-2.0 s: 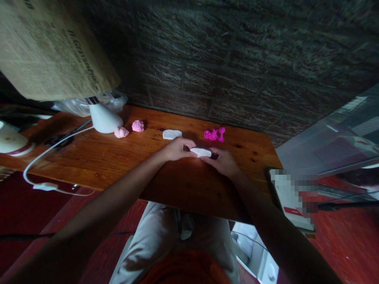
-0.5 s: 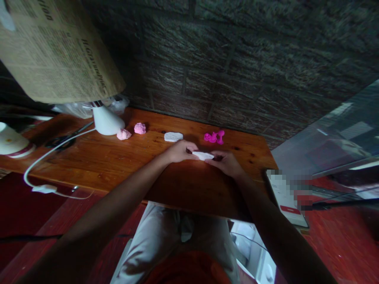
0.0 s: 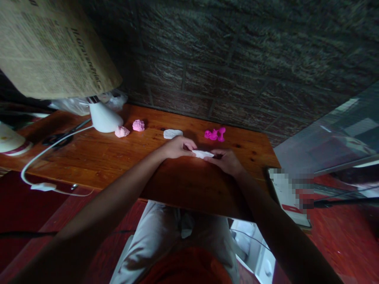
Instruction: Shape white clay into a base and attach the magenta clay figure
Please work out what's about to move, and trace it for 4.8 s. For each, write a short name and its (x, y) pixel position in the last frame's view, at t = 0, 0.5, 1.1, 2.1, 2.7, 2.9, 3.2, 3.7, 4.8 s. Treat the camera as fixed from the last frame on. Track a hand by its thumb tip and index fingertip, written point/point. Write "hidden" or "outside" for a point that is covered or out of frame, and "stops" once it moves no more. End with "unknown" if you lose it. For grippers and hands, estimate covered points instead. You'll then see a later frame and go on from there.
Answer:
white clay slab: (203, 154) (204, 153) (203, 148) (202, 148) (200, 149) (202, 145) (202, 149) stops
left hand: (197, 157)/(196, 152) (198, 157)/(200, 149) (199, 146)/(200, 137) (200, 154)/(197, 150) (200, 154)/(197, 152) (200, 150)/(197, 149) (201, 150)/(200, 145) (198, 155)/(198, 151) (202, 155)/(200, 153)
right hand: (204, 159)/(210, 162) (203, 157)/(203, 154) (206, 150)/(203, 149) (203, 155)/(206, 158) (202, 156)/(207, 159) (204, 152)/(203, 150) (204, 154)/(202, 150) (205, 155)/(204, 153) (207, 154)/(206, 150)

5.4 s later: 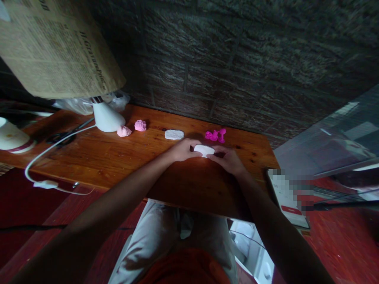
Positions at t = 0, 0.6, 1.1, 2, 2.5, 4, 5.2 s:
left hand: (202, 155)/(202, 152) (200, 153)/(199, 149) (200, 154)/(199, 151) (200, 154)/(199, 149) (203, 144)/(201, 137) (202, 155)/(200, 151) (200, 155)/(196, 153)
right hand: (208, 156)/(207, 151) (207, 154)/(206, 153) (203, 156)/(203, 153) (207, 157)/(213, 159) (205, 152)/(203, 149) (206, 154)/(208, 156) (205, 155)/(210, 158)

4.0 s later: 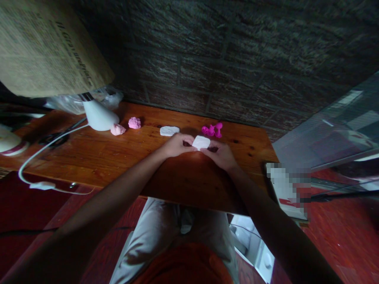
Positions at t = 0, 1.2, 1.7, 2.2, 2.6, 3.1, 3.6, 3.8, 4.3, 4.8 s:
right hand: (202, 150)/(204, 151) (201, 151)/(206, 154) (201, 150)/(203, 151) (201, 150)/(203, 152) (201, 150)/(205, 154) (201, 150)/(205, 154) (200, 150)/(202, 153) (198, 151)/(199, 152) (200, 148)/(198, 148) (200, 147)/(197, 143)

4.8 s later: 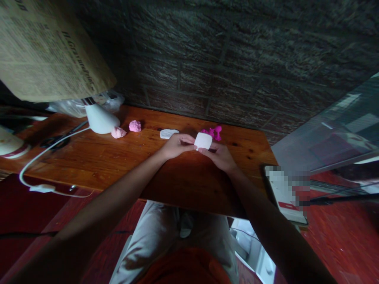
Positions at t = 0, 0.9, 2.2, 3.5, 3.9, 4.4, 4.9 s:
right hand: (200, 150)/(197, 146) (199, 152)/(198, 152) (201, 151)/(197, 150) (202, 149)/(198, 147) (202, 149)/(200, 149) (203, 151)/(206, 153) (203, 151)/(205, 152)

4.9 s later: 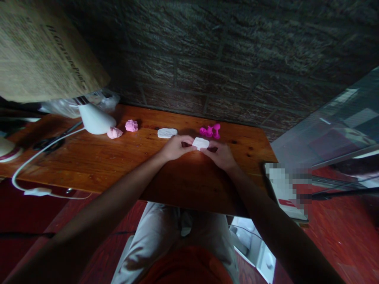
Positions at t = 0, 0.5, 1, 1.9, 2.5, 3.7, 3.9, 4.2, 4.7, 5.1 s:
left hand: (197, 149)/(196, 147) (197, 150)/(196, 148) (197, 151)/(197, 149) (195, 140)/(193, 134) (197, 143)/(195, 136) (199, 142)/(199, 142) (199, 143)/(198, 144) (197, 143)/(197, 143) (196, 153)/(199, 146) (200, 171)/(202, 149)
right hand: (201, 149)/(203, 151) (200, 150)/(204, 153) (200, 150)/(204, 153) (202, 143)/(199, 140) (199, 144)/(197, 139) (201, 142)/(199, 140) (199, 143)/(197, 142) (202, 145)/(199, 143) (203, 152)/(202, 146) (197, 169)/(200, 150)

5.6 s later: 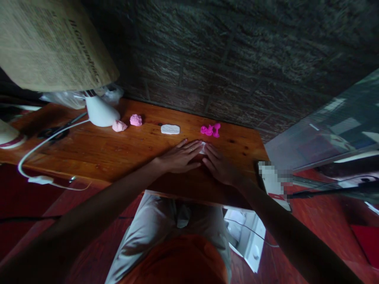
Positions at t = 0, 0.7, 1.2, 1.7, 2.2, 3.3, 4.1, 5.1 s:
white clay slab: (203, 148) (202, 155) (200, 153) (203, 155) (202, 156) (201, 156) (204, 153) (202, 151)
left hand: (200, 163)/(204, 146) (198, 154)/(203, 148) (202, 172)/(205, 150) (202, 176)/(206, 152) (203, 175)/(206, 153) (200, 155)/(201, 154) (205, 172)/(208, 149) (204, 161)/(205, 144)
right hand: (203, 161)/(202, 147) (208, 149)/(203, 147) (201, 166)/(198, 152) (202, 169)/(203, 150) (203, 166)/(202, 153) (200, 166)/(202, 152) (202, 166)/(204, 149) (203, 157)/(205, 145)

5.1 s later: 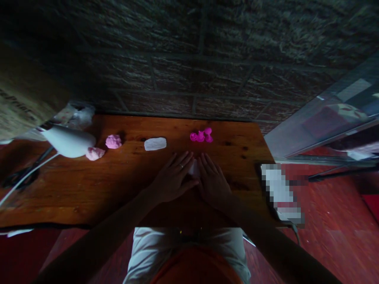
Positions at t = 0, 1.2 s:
left hand: (197, 181)/(196, 158) (187, 163)/(186, 160)
right hand: (196, 176)/(197, 158) (197, 161)/(196, 159)

